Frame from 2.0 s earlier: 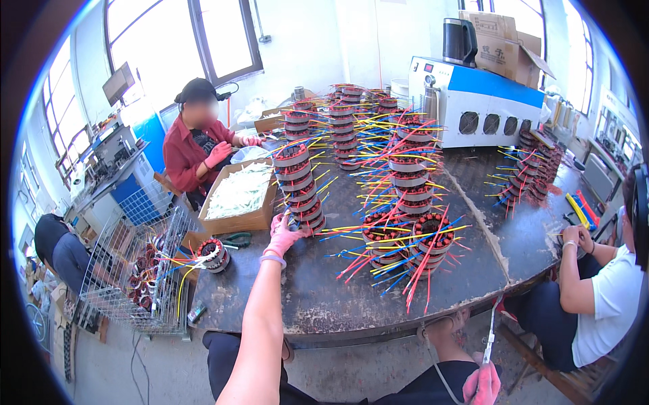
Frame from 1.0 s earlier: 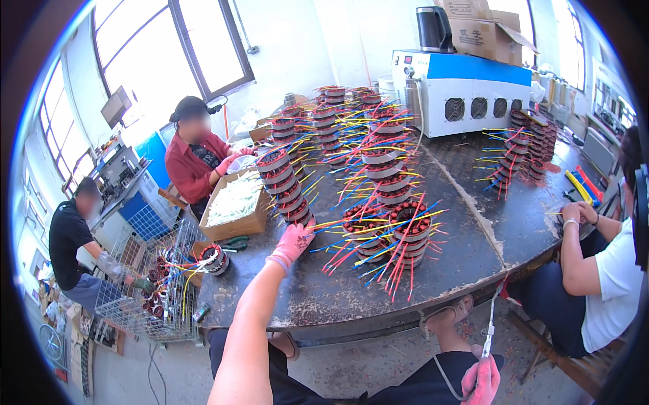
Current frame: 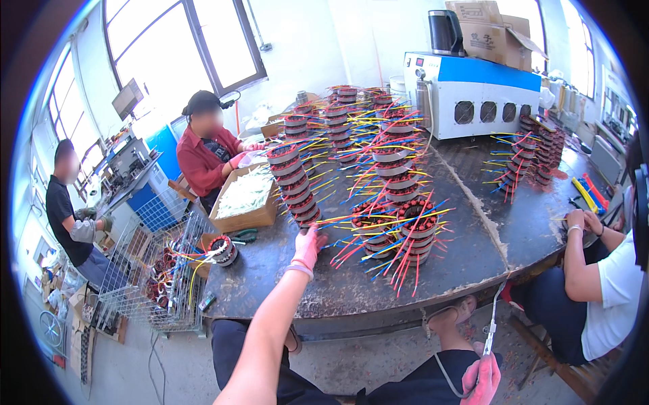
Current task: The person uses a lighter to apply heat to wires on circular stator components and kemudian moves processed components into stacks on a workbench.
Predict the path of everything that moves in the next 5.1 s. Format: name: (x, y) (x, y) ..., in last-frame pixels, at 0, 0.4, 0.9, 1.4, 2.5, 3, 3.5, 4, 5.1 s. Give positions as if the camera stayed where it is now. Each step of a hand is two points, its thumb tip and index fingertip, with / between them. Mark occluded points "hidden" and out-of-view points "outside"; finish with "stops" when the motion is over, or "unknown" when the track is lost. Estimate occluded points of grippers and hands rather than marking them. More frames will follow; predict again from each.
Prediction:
tall stack of wired stators: (294, 187) (293, 188) (296, 178) (295, 164) (293, 159) stops
slim gas torch: (490, 339) (488, 335) (493, 315) (498, 287) (500, 317) (490, 338) (474, 346) (453, 346) (350, 363)
round stator with colored wires: (372, 218) (372, 218) (372, 218) (372, 218) (372, 218) (375, 215) (376, 214) (370, 217) (297, 295)
left hand: (316, 222)/(314, 223) (305, 212)/(294, 221) (306, 204)/(296, 207) (300, 188)/(297, 188) (361, 237)/(355, 211) (377, 236)/(358, 192) (377, 232)/(358, 186) (368, 235)/(361, 187) (304, 317)/(295, 274)
right hand: (489, 355)/(476, 376) (488, 350)/(475, 371) (493, 329)/(482, 348) (499, 299)/(489, 316) (498, 334)/(486, 328) (489, 356)/(475, 346) (472, 364)/(458, 355) (451, 369)/(438, 359) (350, 379)/(344, 375)

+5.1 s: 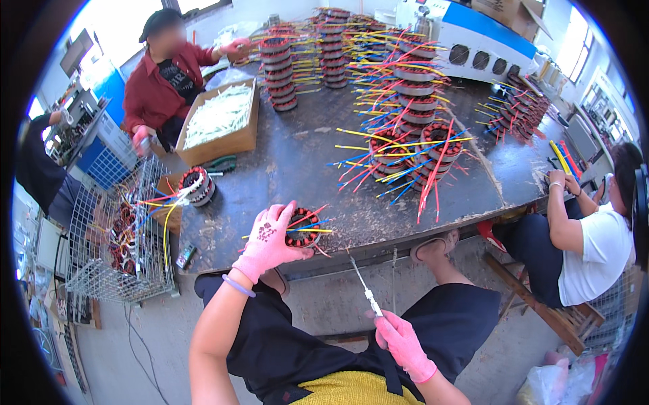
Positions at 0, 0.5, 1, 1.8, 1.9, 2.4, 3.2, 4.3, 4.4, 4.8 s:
slim gas torch: (372, 301) (375, 300) (367, 308) (360, 310) stops
left hand: (308, 254)/(292, 203) (329, 255)/(309, 202) (301, 254)/(300, 202) stops
right hand: (378, 319)/(366, 316) (380, 316)/(367, 315) (374, 324)/(363, 321) (366, 326)/(355, 322) (366, 326)/(354, 323) (364, 325)/(354, 323) stops

